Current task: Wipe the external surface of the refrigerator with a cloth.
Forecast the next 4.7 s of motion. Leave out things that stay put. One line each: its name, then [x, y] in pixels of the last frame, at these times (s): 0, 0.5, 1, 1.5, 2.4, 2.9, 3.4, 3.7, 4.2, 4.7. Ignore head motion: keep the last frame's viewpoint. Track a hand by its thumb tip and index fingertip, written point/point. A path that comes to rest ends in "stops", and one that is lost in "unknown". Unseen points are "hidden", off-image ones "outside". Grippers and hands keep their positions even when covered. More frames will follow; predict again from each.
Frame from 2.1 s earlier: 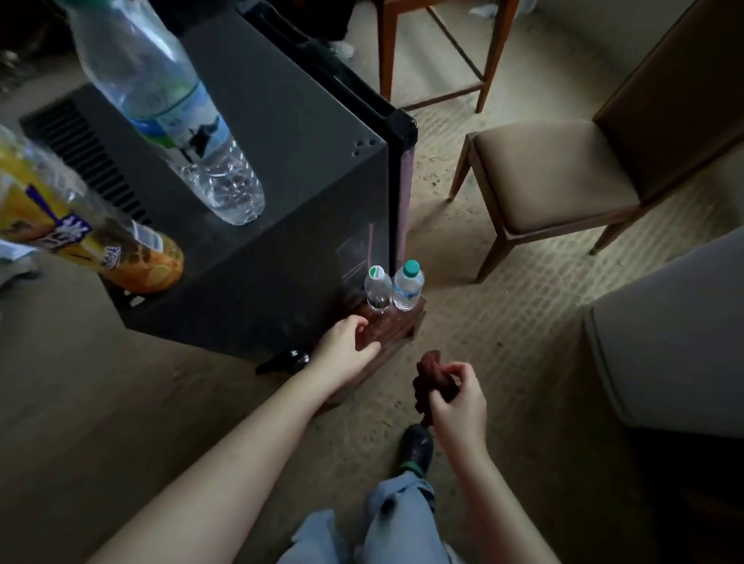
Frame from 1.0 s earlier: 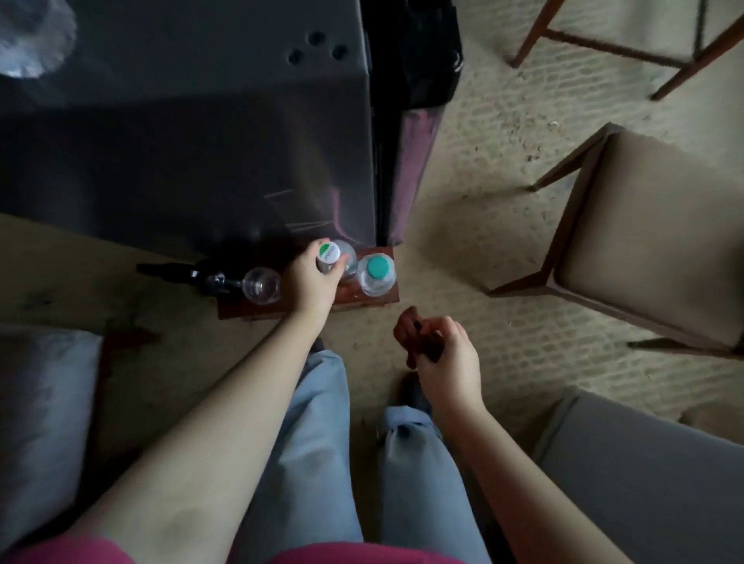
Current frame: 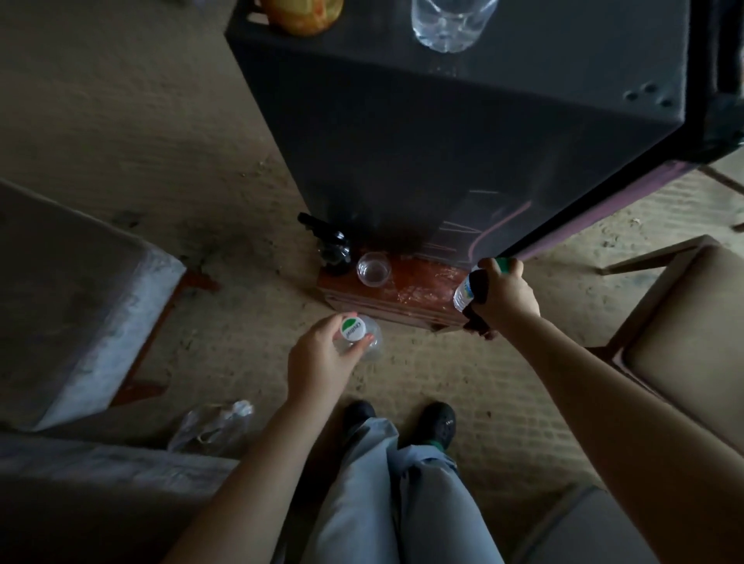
dark brown cloth: [478, 302] [508, 325] hidden outside hidden [577, 216] [451, 215] [410, 255] [441, 267] [470, 235]
white-capped water bottle with green label: [358, 335] [371, 293] hidden outside outside outside hidden hidden hidden hidden
teal-capped water bottle with blue-green label: [472, 287] [484, 297] outside outside outside outside hidden hidden hidden hidden
left hand: [371, 337]/[353, 316] [386, 297]/[367, 263] unknown
right hand: [475, 305]/[482, 270] [495, 331]/[514, 291] unknown

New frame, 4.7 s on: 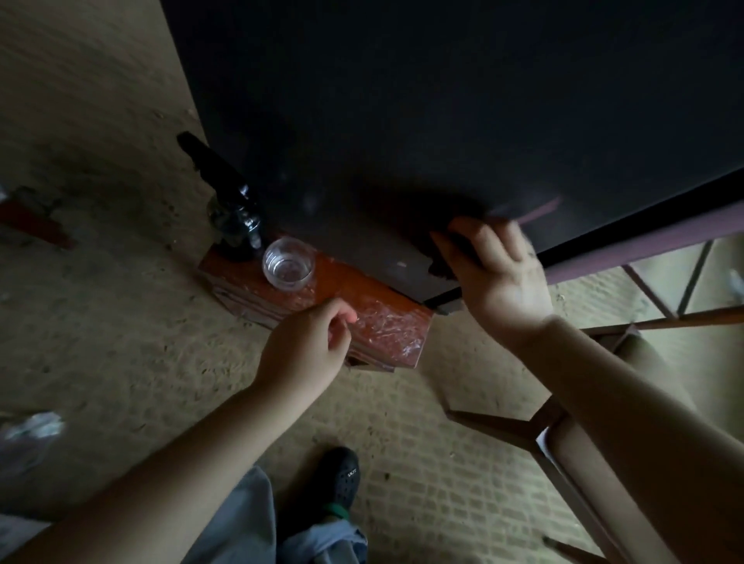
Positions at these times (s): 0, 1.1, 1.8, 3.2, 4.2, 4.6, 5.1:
dark brown cloth: [448, 238] [411, 271] [414, 301] [385, 306] outside outside outside
left hand: [346, 324]/[357, 319] [329, 325]/[340, 321] [346, 339]/[359, 342] [349, 336]/[363, 346] outside unknown
right hand: [449, 239]/[456, 215] [416, 260]/[423, 250] [427, 314]/[418, 301] [389, 314]/[405, 283] outside outside outside

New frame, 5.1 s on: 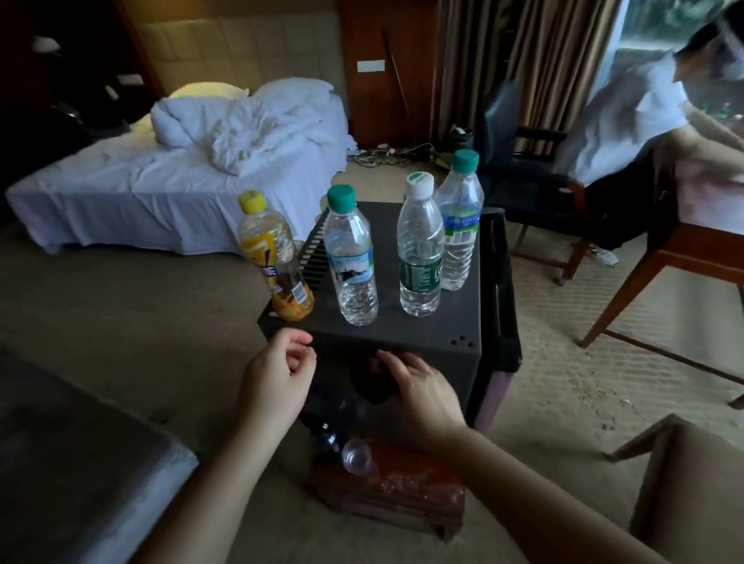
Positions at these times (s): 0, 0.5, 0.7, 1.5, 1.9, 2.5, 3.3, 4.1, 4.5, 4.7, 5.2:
dark brown cloth: [375, 376] [394, 343] [348, 348] [441, 370] [443, 387] [442, 486] [446, 474] [437, 361] [436, 375] [456, 426] [501, 494]
teal-capped water bottle with light blue picture label: [350, 258] [350, 258] [350, 258] [349, 258] [346, 287] [381, 469] [397, 446] stops
yellow-capped orange drink bottle: [274, 258] [274, 258] [274, 258] [274, 258] [274, 258] [274, 258] hidden [272, 258] [276, 271] [347, 378] [431, 482]
left hand: [311, 352]/[314, 340] [258, 380]/[265, 369] [243, 385]/[249, 373] [378, 284]/[324, 246] [376, 307]/[337, 269] [405, 486]/[377, 452] [408, 457]/[376, 423] [289, 245]/[228, 220] [310, 278]/[257, 239] [373, 394]/[336, 338] [452, 498]/[421, 457]
right hand: [390, 389]/[384, 353] [410, 357]/[406, 326] [351, 369]/[344, 343] [463, 377]/[446, 348] [469, 391]/[448, 364] [461, 496]/[443, 472] [463, 480]/[448, 458] [454, 369]/[441, 338] [457, 381]/[445, 351] [482, 436]/[463, 408] [522, 508]/[502, 479]

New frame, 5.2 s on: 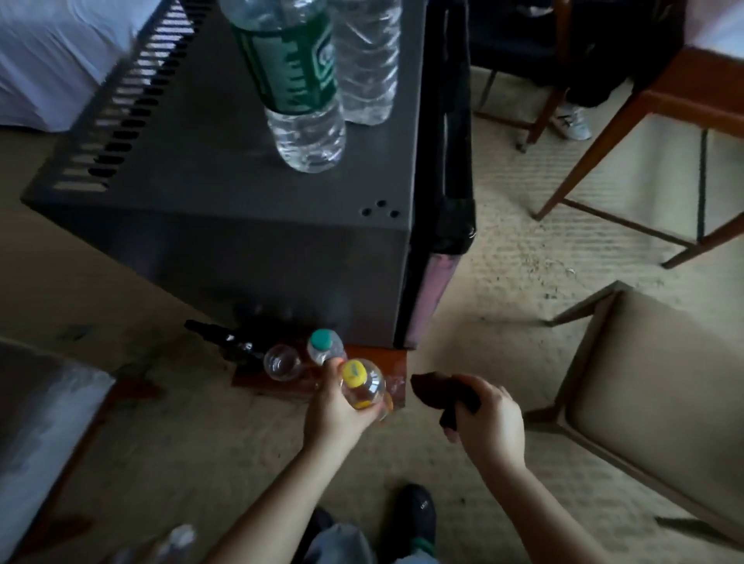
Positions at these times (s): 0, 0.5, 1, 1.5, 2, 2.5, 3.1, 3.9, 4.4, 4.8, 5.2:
dark brown cloth: [443, 394] [455, 379] [457, 383] [454, 348] [392, 249] [378, 244] [391, 399] [409, 390] [412, 380] [396, 306] [403, 277]
white-capped water bottle with green label: [293, 70] [293, 70] [293, 70] [293, 70] [293, 70] [279, 18] [267, 359] [347, 376] [355, 377] stops
yellow-capped orange drink bottle: [364, 386] [383, 365] [385, 353] stops
left hand: [385, 404]/[349, 362] [405, 373]/[372, 350] [405, 369]/[374, 343] [405, 376]/[358, 343] [295, 137]/[243, 84] outside [295, 395]/[253, 353] [368, 390]/[336, 367] [378, 392]/[337, 366] [328, 348]/[308, 355] outside
right hand: [466, 406]/[445, 378] [478, 394]/[460, 368] [478, 396]/[461, 369] [475, 368]/[456, 335] [429, 239]/[409, 200] [417, 247]/[398, 210] [418, 405]/[402, 382] [435, 399]/[417, 376] [439, 389]/[423, 363] [431, 321]/[412, 289] [449, 278]/[421, 236]

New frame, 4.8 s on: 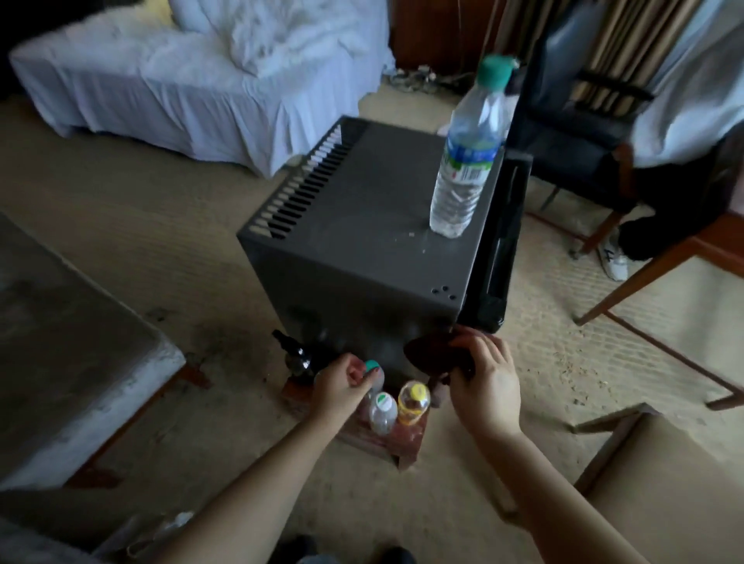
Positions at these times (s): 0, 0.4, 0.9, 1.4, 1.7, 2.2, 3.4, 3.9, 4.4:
dark brown cloth: [438, 355] [448, 336] [450, 326] [488, 271] [456, 225] [356, 249] [295, 229] [264, 306] [398, 379]
teal-capped water bottle with blue-green label: [468, 154] [468, 154] [463, 154] [362, 151] [257, 142] [246, 180] [195, 250] [209, 303] [307, 377]
left hand: [379, 374]/[363, 375] [447, 197]/[421, 189] [485, 191]/[437, 155] [390, 192]/[363, 162] [282, 182]/[250, 151] [278, 216]/[244, 187] [217, 280]/[190, 251] [232, 330]/[210, 305] [325, 404]/[309, 384]
right hand: [460, 371]/[452, 346] [478, 344]/[466, 313] [478, 331]/[466, 304] [514, 249]/[521, 234] [464, 231]/[468, 202] [369, 252]/[350, 227] [306, 230]/[296, 214] [273, 308]/[263, 299] [402, 372]/[393, 361]

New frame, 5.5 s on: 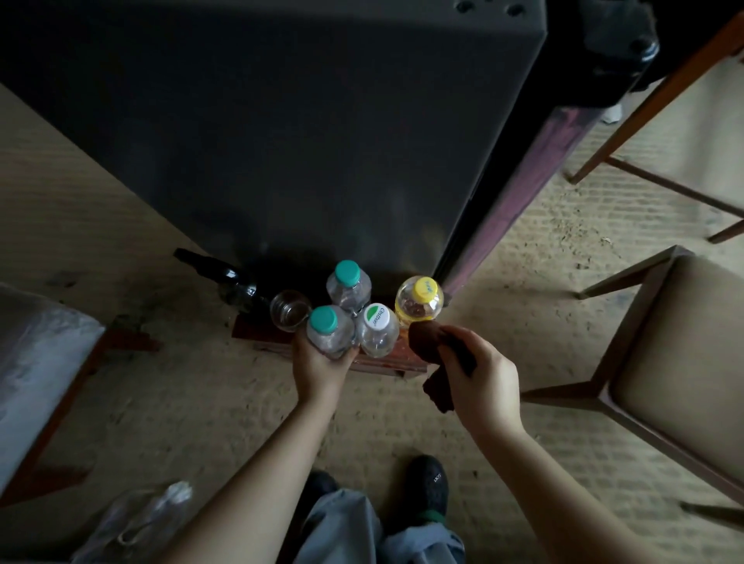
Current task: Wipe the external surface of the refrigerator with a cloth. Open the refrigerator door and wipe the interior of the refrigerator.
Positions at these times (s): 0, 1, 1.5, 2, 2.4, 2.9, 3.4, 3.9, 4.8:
dark brown cloth: [437, 358] outside [555, 11] [634, 35] outside outside outside outside outside
mini fridge door with pink scribbles: [558, 122] [558, 122] [558, 122] [558, 122] [558, 122] [558, 122] [605, 57] outside outside
left hand: [361, 349]/[319, 325] [226, 156]/[161, 52] [313, 125]/[316, 58] [610, 59]/outside [598, 75]/[600, 34] outside outside outside outside
right hand: [444, 348]/[437, 328] outside outside outside outside outside outside outside outside

